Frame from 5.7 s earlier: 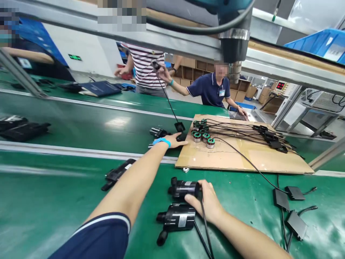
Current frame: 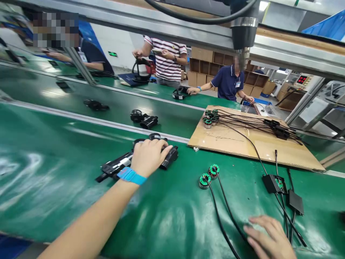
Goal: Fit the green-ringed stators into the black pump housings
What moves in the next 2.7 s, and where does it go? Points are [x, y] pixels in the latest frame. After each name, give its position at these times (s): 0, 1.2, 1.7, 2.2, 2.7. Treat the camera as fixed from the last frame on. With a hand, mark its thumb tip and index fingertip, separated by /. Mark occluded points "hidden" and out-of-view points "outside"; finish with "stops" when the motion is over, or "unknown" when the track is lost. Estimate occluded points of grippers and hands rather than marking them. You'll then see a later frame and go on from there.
green-ringed stator with cable: [204, 181] [209, 194] [226, 215] [183, 228] [180, 230]
black pump housing: [166, 156] [171, 219] [180, 228] [174, 234] [171, 235]
left hand: [173, 147]/[167, 150] [182, 229]/[167, 211] [180, 238]/[183, 208] [188, 240]/[184, 214] [188, 242]/[181, 216]
right hand: [250, 239]/[243, 231] [205, 205]/[212, 185] [223, 233]/[234, 203] [174, 257]/[188, 212] outside/[178, 220]

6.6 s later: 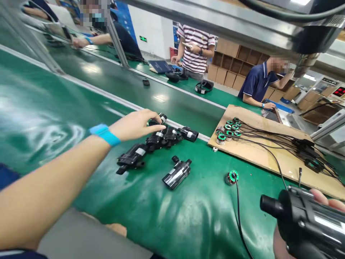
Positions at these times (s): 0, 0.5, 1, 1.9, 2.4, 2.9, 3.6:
green-ringed stator with cable: [232, 177] [232, 177] [232, 177] [232, 177] [218, 197] [246, 245] [219, 240]
black pump housing: [307, 223] [228, 256] [222, 235] [260, 175] stops
black pump housing: [177, 173] [177, 173] [177, 173] [177, 173] [180, 174] [210, 233] [203, 239]
right hand: [269, 222]/[278, 191] [193, 253]/[215, 205] [216, 256]/[229, 216] [225, 217]/[225, 187] [214, 209]/[220, 191] outside/[255, 228] [220, 256]/[225, 227]

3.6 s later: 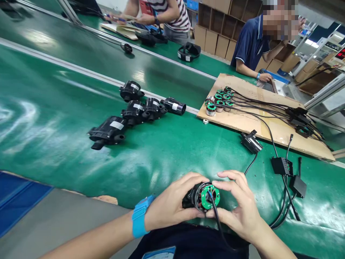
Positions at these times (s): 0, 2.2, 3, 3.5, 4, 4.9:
green-ringed stator with cable: [208, 196] hidden [208, 177] [212, 172] hidden hidden
black pump housing: [193, 198] hidden [199, 179] [206, 171] [239, 145] [239, 147]

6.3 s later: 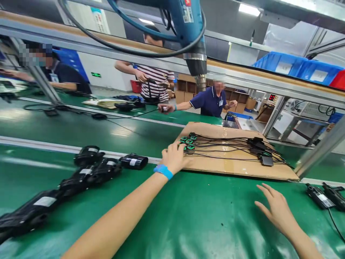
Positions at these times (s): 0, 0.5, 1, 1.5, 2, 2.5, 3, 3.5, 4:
green-ringed stator with cable: hidden [172, 150] [172, 150] [179, 151] [169, 198] [183, 213] [183, 213] [182, 214] outside
green-ringed stator with cable: hidden [172, 159] [172, 159] [174, 156] [158, 208] [163, 223] stops
black pump housing: [105, 170] [105, 170] [105, 170] hidden hidden hidden [120, 199] outside outside
left hand: [193, 161]/[186, 148] [179, 152]/[179, 146] [178, 148]/[174, 149] [177, 160]/[180, 149] [161, 210]/[180, 195] [137, 175]/[132, 160] [123, 206]/[122, 195] outside/[139, 250] outside
right hand: [258, 201]/[257, 188] [200, 160]/[205, 151] [207, 155]/[210, 152] [231, 168]/[235, 168] outside unknown

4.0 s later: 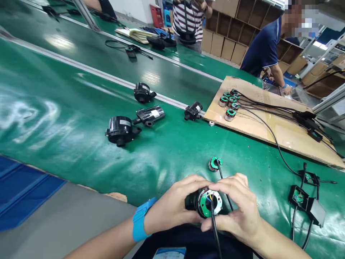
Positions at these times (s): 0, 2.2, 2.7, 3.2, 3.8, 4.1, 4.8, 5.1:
green-ringed stator with cable: [209, 203] [223, 197] [192, 199] [196, 209] [203, 227] hidden hidden hidden
black pump housing: [195, 201] [205, 204] [189, 202] [227, 215] [199, 223] [234, 141] [241, 141] [241, 141]
black pump housing: [122, 130] [122, 130] [122, 130] [122, 130] [122, 130] [122, 130] [131, 138] [153, 162]
left hand: [211, 223]/[216, 189] [164, 178]/[160, 166] [162, 226]/[163, 197] [139, 190]/[145, 175] [146, 190]/[153, 176] [154, 186]/[157, 176] [139, 139]/[133, 131] [161, 173]/[162, 152]
right hand: [197, 232]/[209, 189] [193, 237]/[206, 184] [179, 217]/[184, 187] [188, 220]/[198, 186] [195, 233]/[198, 197] [234, 140]/[237, 134] [229, 175]/[218, 156] [220, 171]/[213, 153]

